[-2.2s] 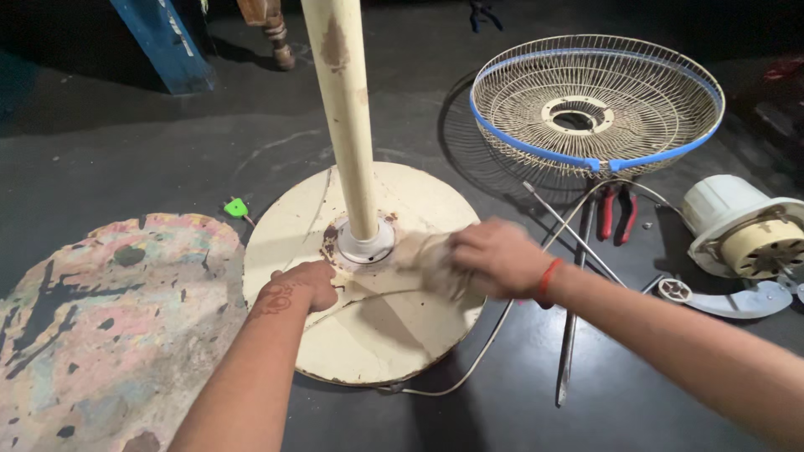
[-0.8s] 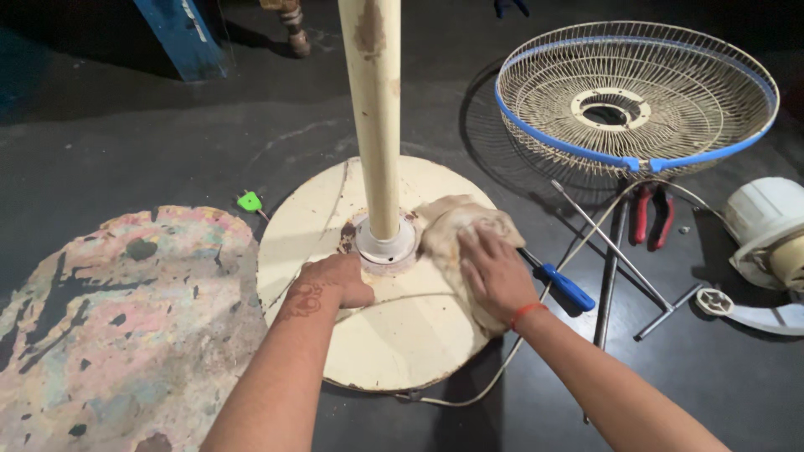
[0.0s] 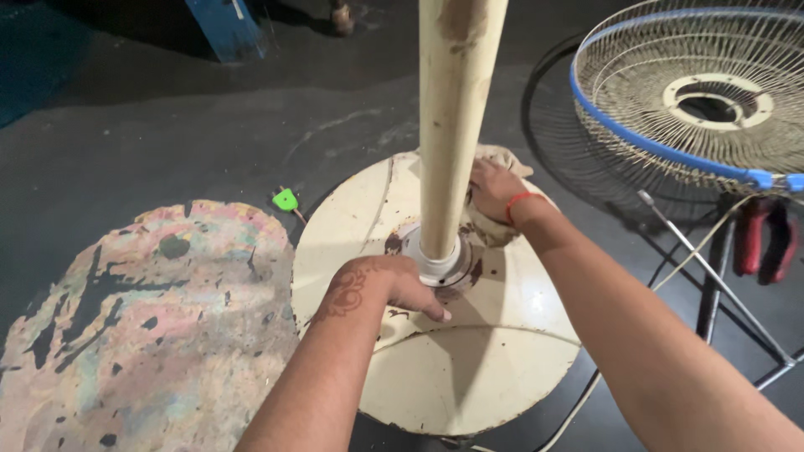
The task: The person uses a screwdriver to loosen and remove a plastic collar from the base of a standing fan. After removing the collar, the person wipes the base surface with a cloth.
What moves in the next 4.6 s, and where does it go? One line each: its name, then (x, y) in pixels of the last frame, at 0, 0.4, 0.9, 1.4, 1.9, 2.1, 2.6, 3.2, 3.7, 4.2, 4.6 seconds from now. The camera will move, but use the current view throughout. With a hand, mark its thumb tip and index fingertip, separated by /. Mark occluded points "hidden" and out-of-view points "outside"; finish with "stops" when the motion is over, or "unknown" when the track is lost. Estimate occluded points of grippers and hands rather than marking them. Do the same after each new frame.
dirty beige cloth: (495, 188) (493, 179) (493, 163) (488, 188) (568, 262) (673, 272) (495, 242) (485, 234) (426, 303) (338, 317) (348, 300)
left hand: (439, 322)/(409, 293) (439, 320)/(416, 294) (441, 319)/(416, 294) (439, 311)/(410, 281) (424, 340)/(396, 261) (417, 346)/(399, 265) (412, 341)/(396, 286) (418, 333)/(395, 294) (330, 325)/(323, 304) (268, 290)/(273, 267) (384, 317)/(340, 270)
right hand: (470, 185)/(456, 169) (453, 175)/(464, 149) (457, 173)/(463, 148) (482, 198)/(467, 183) (592, 276)/(565, 258) (641, 275)/(626, 257) (473, 264)/(459, 233) (479, 260)/(461, 225) (390, 350)/(394, 321) (348, 281)/(365, 279) (405, 263)/(442, 207)

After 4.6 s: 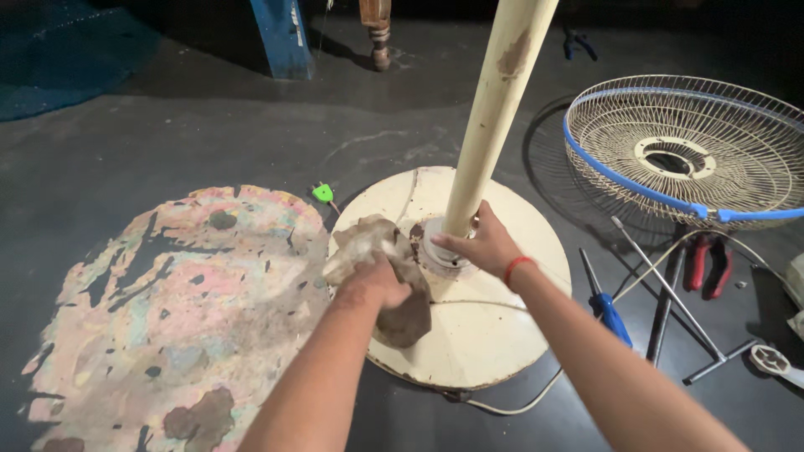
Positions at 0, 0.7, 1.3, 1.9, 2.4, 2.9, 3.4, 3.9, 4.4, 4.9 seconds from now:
dirty beige cloth: (379, 270) (417, 198) (434, 164) (409, 159) (373, 191) (339, 237) (385, 246) (406, 227) (411, 257) (455, 324)
left hand: (410, 285)/(373, 246) (420, 223)/(424, 194) (460, 188)/(457, 161) (425, 162)/(412, 147) (384, 200)/(365, 177) (356, 247)/(330, 222) (405, 282)/(384, 238) (428, 262)/(412, 220) (435, 316)/(419, 260) (460, 337)/(461, 309)
right hand: (436, 240)/(466, 203) (440, 220)/(459, 202) (442, 217)/(466, 192) (445, 217)/(468, 193) (448, 219)/(471, 207) (443, 219)/(468, 207) (439, 219)/(462, 211) (442, 221)/(464, 206) (444, 230)/(454, 199) (470, 275)/(477, 261)

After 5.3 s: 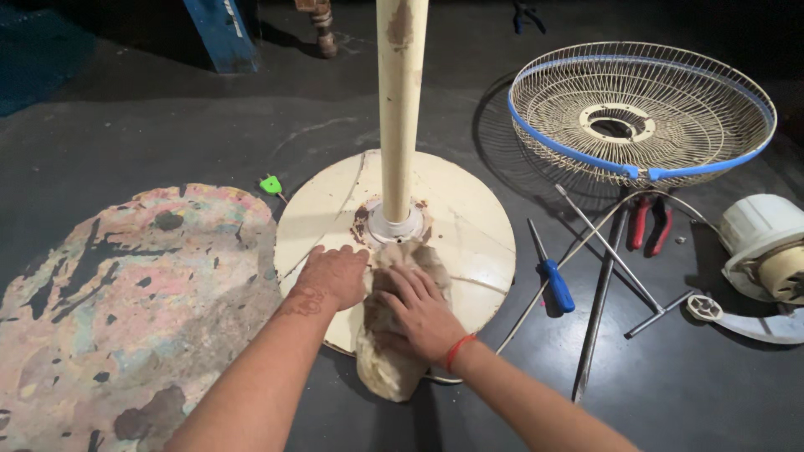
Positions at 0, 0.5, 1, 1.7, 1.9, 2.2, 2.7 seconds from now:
dirty beige cloth: (400, 320) (459, 291) (440, 258) (449, 197) (384, 172) (352, 171) (433, 189)
left hand: (356, 278)/(360, 264) (350, 294)/(359, 271) (362, 265)/(349, 239) (394, 251)/(382, 222) (393, 248)/(382, 220) (390, 247)/(382, 222) (398, 247)/(382, 221)
right hand: (377, 338)/(380, 290) (458, 298)/(441, 274) (431, 261)/(435, 227) (442, 188)/(455, 176) (396, 183)/(396, 163) (360, 192)/(354, 180) (407, 162)/(409, 147)

